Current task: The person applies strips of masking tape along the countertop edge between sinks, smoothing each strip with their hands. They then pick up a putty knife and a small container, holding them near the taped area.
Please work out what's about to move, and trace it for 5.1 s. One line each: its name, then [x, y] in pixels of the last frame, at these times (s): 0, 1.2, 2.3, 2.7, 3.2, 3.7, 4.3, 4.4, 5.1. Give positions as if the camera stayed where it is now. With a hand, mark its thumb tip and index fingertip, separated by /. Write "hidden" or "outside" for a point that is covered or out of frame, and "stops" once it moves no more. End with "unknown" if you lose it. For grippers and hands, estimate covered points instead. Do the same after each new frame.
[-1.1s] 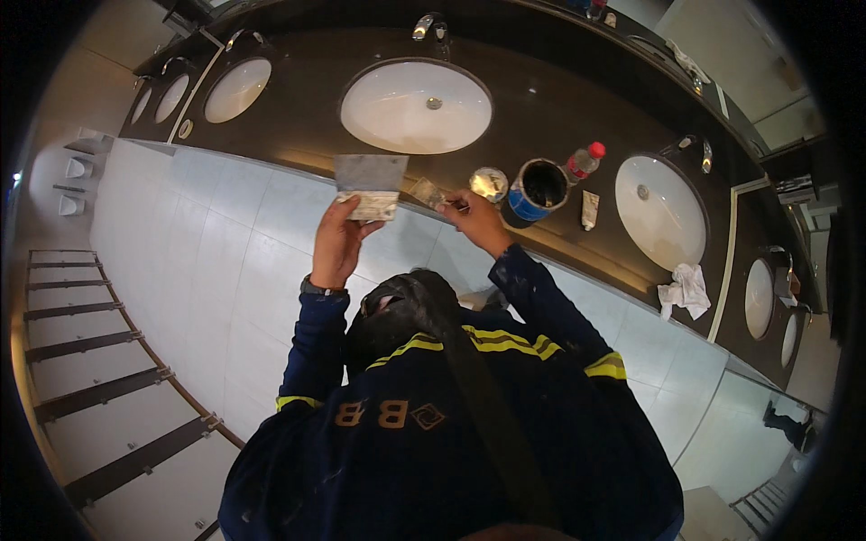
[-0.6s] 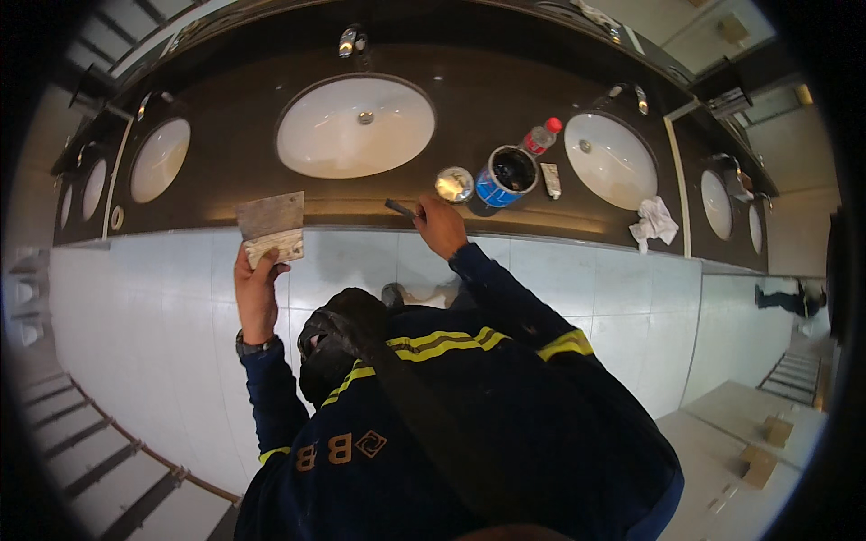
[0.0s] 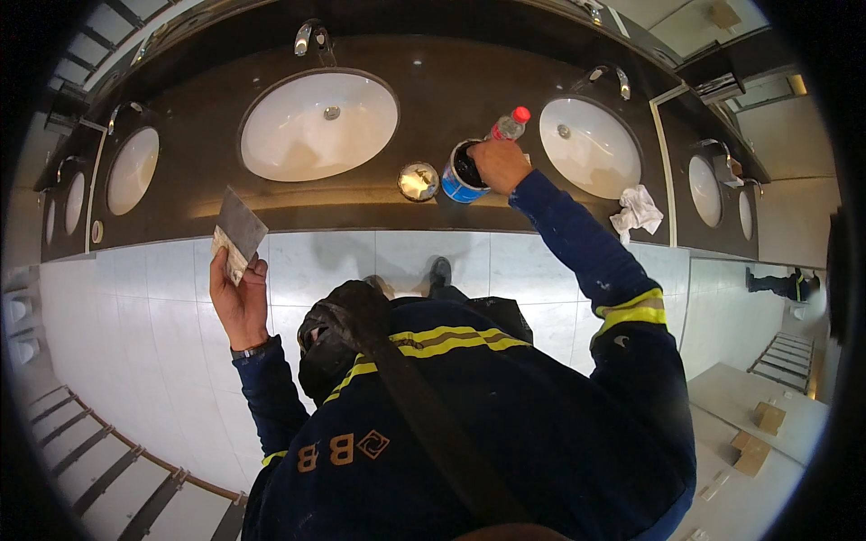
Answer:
wide scraper with wooden handle: [240, 234] [302, 208] [440, 164] [442, 179] [457, 180] [336, 186] [461, 241] [461, 238] [431, 165]
small metal putty knife: [474, 157] [496, 167] [539, 204] [531, 205] [543, 154] [500, 163] [461, 182] [461, 179] [551, 136]
left hand: [219, 251]/[224, 236] [272, 222]/[283, 202] [387, 185]/[423, 152] [386, 194]/[425, 164] [407, 195]/[441, 167] [314, 203]/[320, 182] [448, 237]/[448, 209] [450, 236]/[451, 210] [401, 172]/[424, 156]
right hand: [477, 160]/[475, 157] [518, 166]/[502, 147] [550, 237]/[550, 193] [557, 252]/[534, 206] [569, 209]/[549, 166] [521, 170]/[510, 159] [469, 184]/[463, 181] [472, 181]/[464, 176] [585, 159]/[575, 142]

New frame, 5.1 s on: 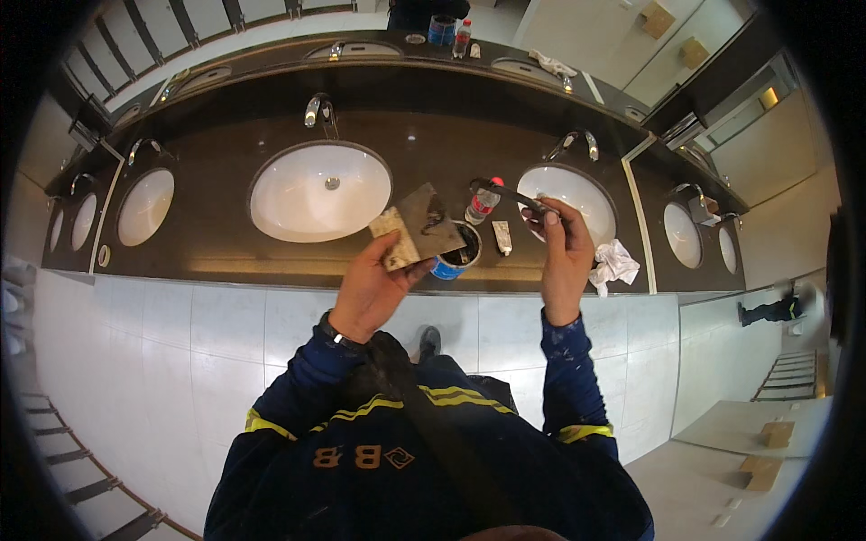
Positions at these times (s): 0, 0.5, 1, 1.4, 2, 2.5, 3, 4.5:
wide scraper with wooden handle: [417, 227] [442, 232] [450, 257] [429, 227] [491, 252] [416, 206] [414, 212] [436, 250]
small metal putty knife: [516, 197] [499, 230] [520, 241] [559, 221] [548, 220] [567, 213] [495, 251] [515, 234]
left hand: [392, 233]/[411, 220] [410, 244]/[437, 225] [423, 278]/[449, 246] [399, 252]/[428, 216] [458, 266]/[482, 236] [406, 249]/[421, 229] [404, 263]/[411, 234] [427, 288]/[434, 266]
right hand: [545, 214]/[537, 201] [503, 284]/[510, 247] [519, 283]/[515, 243] [547, 270]/[562, 209] [517, 265]/[529, 216] [580, 239]/[572, 217] [515, 261]/[506, 248] [538, 246]/[520, 231]

